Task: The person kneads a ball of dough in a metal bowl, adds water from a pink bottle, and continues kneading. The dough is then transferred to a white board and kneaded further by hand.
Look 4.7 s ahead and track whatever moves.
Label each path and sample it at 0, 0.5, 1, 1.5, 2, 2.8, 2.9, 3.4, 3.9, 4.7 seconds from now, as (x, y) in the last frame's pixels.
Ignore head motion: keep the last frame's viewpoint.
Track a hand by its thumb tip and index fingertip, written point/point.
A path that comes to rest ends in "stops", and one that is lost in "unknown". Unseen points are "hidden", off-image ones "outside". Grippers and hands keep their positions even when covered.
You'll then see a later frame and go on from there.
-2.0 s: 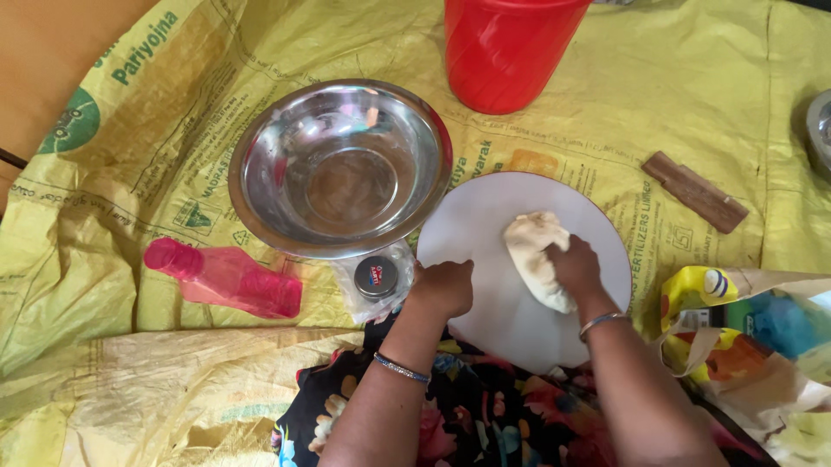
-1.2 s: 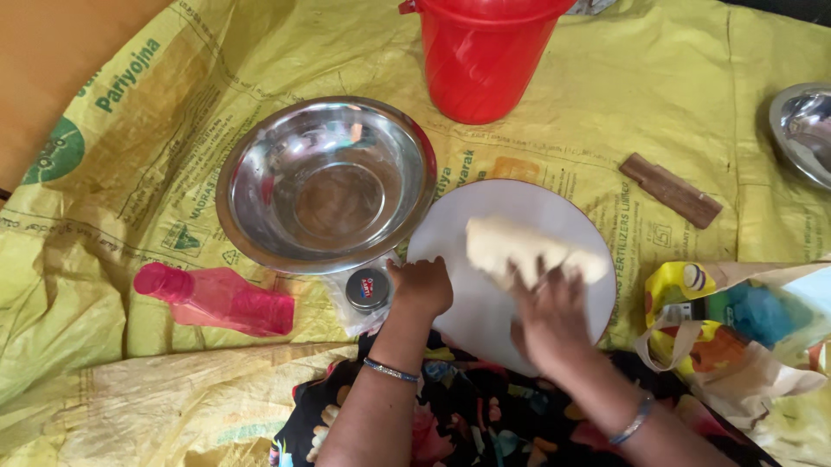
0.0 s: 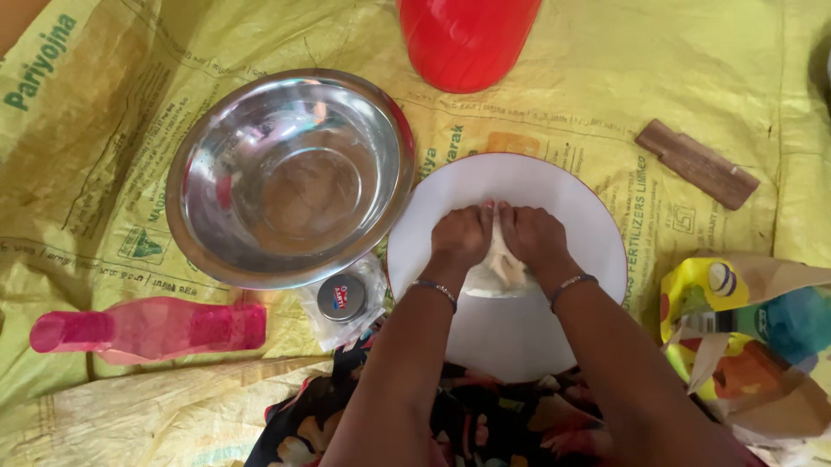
pale dough ball: (497, 259) (504, 303) (509, 282) (502, 245) (508, 269) (511, 250) (508, 243) (510, 248) (506, 282) (485, 270)
left hand: (488, 207)/(481, 225) (509, 319)/(490, 269) (527, 306)/(501, 258) (509, 191)/(491, 216) (512, 276)/(496, 236) (510, 228)/(491, 220) (507, 206)/(489, 213) (502, 226)/(487, 222) (491, 314)/(492, 263) (465, 361)/(504, 306)
right hand: (503, 206)/(512, 229) (510, 295)/(514, 273) (510, 296)/(523, 262) (510, 206)/(520, 220) (510, 263)/(520, 238) (506, 250)/(523, 219) (508, 230)/(524, 211) (507, 240)/(524, 219) (498, 330)/(517, 272) (482, 257)/(537, 218)

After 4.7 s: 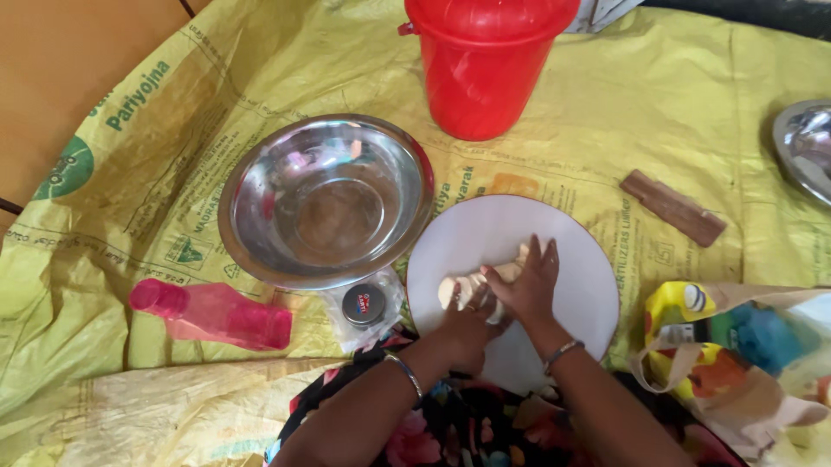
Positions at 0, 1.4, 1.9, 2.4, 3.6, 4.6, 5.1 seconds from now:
pale dough ball: (491, 282) (503, 276) (497, 272) (502, 265) (501, 261) (499, 258) (491, 268)
left hand: (473, 363)/(508, 314) (483, 307)/(476, 259) (483, 323)/(485, 290) (477, 322)/(486, 284) (499, 315)/(486, 300) (433, 304)/(450, 287) (430, 267)/(428, 256)
right hand: (488, 270)/(536, 238) (491, 308)/(515, 245) (486, 251)/(509, 224) (498, 223)/(521, 215) (502, 230)/(521, 224) (479, 273)/(496, 239) (477, 297)/(470, 265)

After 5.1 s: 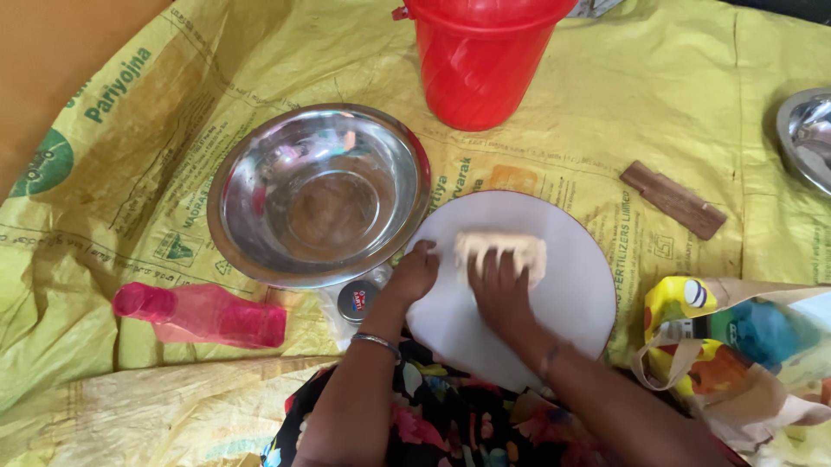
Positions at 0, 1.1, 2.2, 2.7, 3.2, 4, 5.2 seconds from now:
pale dough ball: (501, 258) (519, 278) (526, 300) (520, 310) (522, 288) (528, 330) (521, 288)
left hand: (438, 257)/(435, 246) (536, 307)/(522, 261) (537, 379)/(533, 318) (540, 336)/(523, 291) (523, 255)/(508, 253) (536, 297)/(508, 294) (445, 294)/(444, 272)
right hand: (486, 288)/(479, 255) (525, 294)/(525, 271) (541, 368)/(538, 326) (534, 314)/(533, 287) (532, 252)/(532, 261) (540, 289)/(538, 293) (493, 293)/(511, 264)

